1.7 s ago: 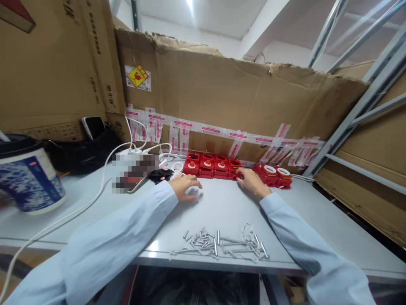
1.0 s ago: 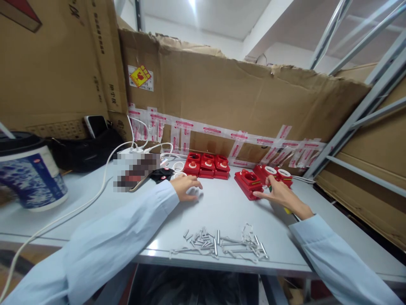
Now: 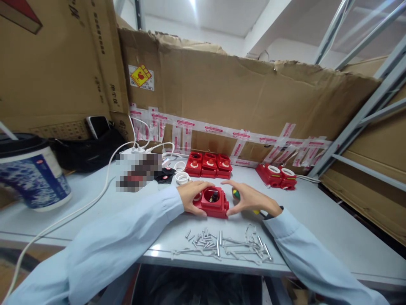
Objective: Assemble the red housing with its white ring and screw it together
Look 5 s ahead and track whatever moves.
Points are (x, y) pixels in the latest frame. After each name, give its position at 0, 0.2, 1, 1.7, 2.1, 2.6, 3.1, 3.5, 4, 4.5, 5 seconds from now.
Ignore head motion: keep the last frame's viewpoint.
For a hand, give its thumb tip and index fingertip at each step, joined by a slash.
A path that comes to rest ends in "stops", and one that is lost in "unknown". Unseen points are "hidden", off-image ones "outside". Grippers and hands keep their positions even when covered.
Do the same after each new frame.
red housing cover: (211, 199) (212, 199) (237, 179) (234, 181) (236, 181) (227, 200) (232, 201) (231, 203) (230, 205) (233, 205) (233, 202)
red housing base plate: (211, 211) (211, 211) (206, 201) stops
white plastic ring: (182, 177) (182, 177) (182, 177) (182, 177) (183, 174) (221, 196) (221, 197) (220, 199) (219, 200) (220, 201) (222, 194)
left hand: (205, 218)/(215, 187) (206, 217)/(215, 186) (197, 187)/(200, 169) (186, 183)/(188, 175) (189, 183)/(190, 170) (219, 213)/(222, 182) (224, 225)/(227, 187) (226, 227)/(228, 189) (224, 231)/(227, 192) (225, 225)/(231, 201) (224, 216)/(226, 182)
right hand: (228, 217)/(221, 183) (234, 217)/(227, 183) (233, 193)/(234, 171) (230, 195)/(235, 168) (231, 195)/(237, 169) (223, 219)/(234, 182) (223, 220)/(238, 183) (223, 223)/(237, 185) (223, 225)/(237, 186) (225, 228)/(237, 185) (224, 220)/(237, 183)

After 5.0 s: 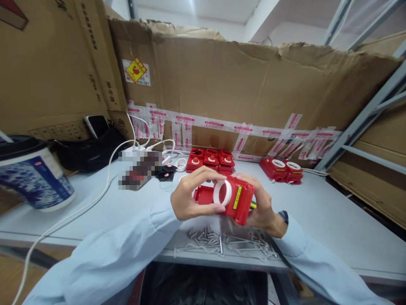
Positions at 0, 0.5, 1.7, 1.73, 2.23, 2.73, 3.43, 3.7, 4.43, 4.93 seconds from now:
red housing cover: (235, 199) (237, 201) (236, 200) (236, 200) (233, 201) (234, 199) (233, 199) (236, 205) (245, 208) (230, 201)
white plastic ring: (222, 193) (225, 199) (225, 189) (225, 189) (222, 191) (223, 191) (222, 191) (224, 195) (229, 205) (222, 187)
left hand: (226, 214)/(228, 179) (222, 209)/(234, 199) (225, 210)/(229, 177) (225, 211)/(228, 173) (224, 202)/(227, 178) (223, 209)/(227, 181) (222, 205)/(224, 178) (224, 206)/(229, 187) (222, 207)/(234, 197) (223, 202)/(227, 176)
right hand: (227, 217)/(239, 179) (232, 223)/(238, 183) (241, 206)/(230, 182) (240, 206)/(231, 181) (236, 211)/(228, 182) (234, 210)/(230, 182) (233, 211)/(230, 180) (242, 198)/(227, 190) (243, 179)/(225, 195) (236, 193)/(221, 188)

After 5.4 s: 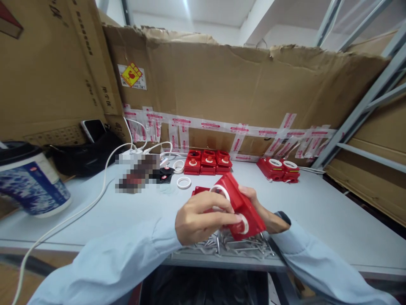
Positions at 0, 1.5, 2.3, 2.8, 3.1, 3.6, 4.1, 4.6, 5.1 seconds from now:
red housing cover: (237, 208) (248, 167) (247, 167) (246, 169) (239, 177) (245, 172) (244, 172) (227, 183) (232, 170)
white plastic ring: (219, 196) (241, 164) (247, 159) (246, 161) (241, 167) (247, 162) (246, 163) (232, 177) (242, 168)
black square module with red dot: (162, 174) (218, 185) (217, 192) stops
left hand: (227, 216)/(240, 219) (218, 194)/(219, 181) (218, 200)/(218, 190) (218, 202)/(219, 188) (220, 195)/(219, 164) (215, 201)/(220, 173) (216, 201)/(219, 171) (219, 204)/(218, 164) (165, 178)/(165, 177)
right hand: (237, 184)/(216, 198) (241, 176)/(259, 150) (245, 174)/(264, 161) (244, 176)/(263, 162) (239, 185)/(257, 169) (246, 178)/(264, 164) (245, 179)/(263, 165) (230, 197)/(235, 170) (234, 185)/(242, 164)

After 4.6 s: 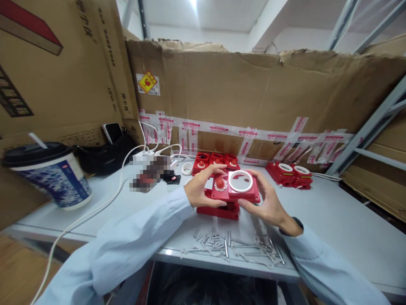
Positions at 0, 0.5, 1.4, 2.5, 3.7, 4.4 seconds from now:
red housing cover: (235, 186) (240, 174) (245, 170) (242, 171) stops
white plastic ring: (240, 180) (250, 173) (256, 169) (253, 170) stops
left hand: (227, 207)/(227, 167) (174, 180)/(174, 178) (210, 195)/(214, 183) (227, 201)/(230, 191) stops
right hand: (238, 201)/(243, 174) (242, 189)/(251, 169) (245, 184)/(257, 165) (244, 185)/(254, 167) stops

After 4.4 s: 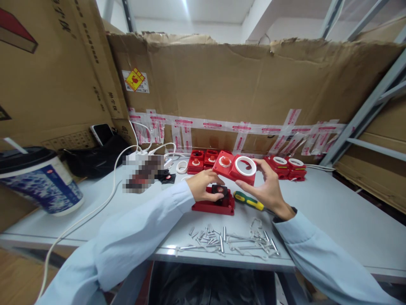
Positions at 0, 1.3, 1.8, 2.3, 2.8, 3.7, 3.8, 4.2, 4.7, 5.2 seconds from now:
red housing cover: (235, 167) (216, 184) (216, 192) (215, 193) stops
white plastic ring: (245, 166) (224, 180) (223, 186) (222, 188) stops
left hand: (222, 196)/(225, 187) (216, 194)/(219, 166) (217, 203)/(222, 178) (216, 204)/(222, 180) (216, 204)/(220, 181) (216, 207)/(222, 183) (217, 208)/(222, 183) (217, 207)/(221, 184) stops
right hand: (237, 181)/(248, 162) (223, 197)/(227, 173) (221, 208)/(218, 191) (223, 204)/(219, 192) (223, 204)/(220, 193) (222, 204)/(218, 193) (222, 205)/(216, 194) (223, 205)/(214, 198) (223, 205)/(219, 183) (222, 206)/(218, 181)

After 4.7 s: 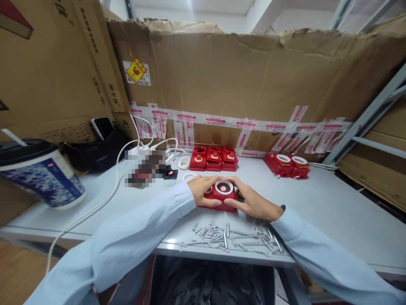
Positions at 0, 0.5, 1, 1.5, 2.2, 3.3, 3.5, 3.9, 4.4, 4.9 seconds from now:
green and yellow screwdriver: (242, 196) (242, 196) (242, 196) (242, 196) (242, 196) (242, 196) (242, 196) (242, 196) (264, 175) (247, 195)
right hand: (226, 202)/(223, 180) (226, 203)/(222, 178) (225, 201)/(222, 192) (223, 199)/(225, 193) (224, 202)/(223, 179) (235, 206)/(223, 180) (232, 206)/(223, 179) (246, 188)/(243, 178) (260, 180)/(262, 176) (235, 191)/(241, 192)

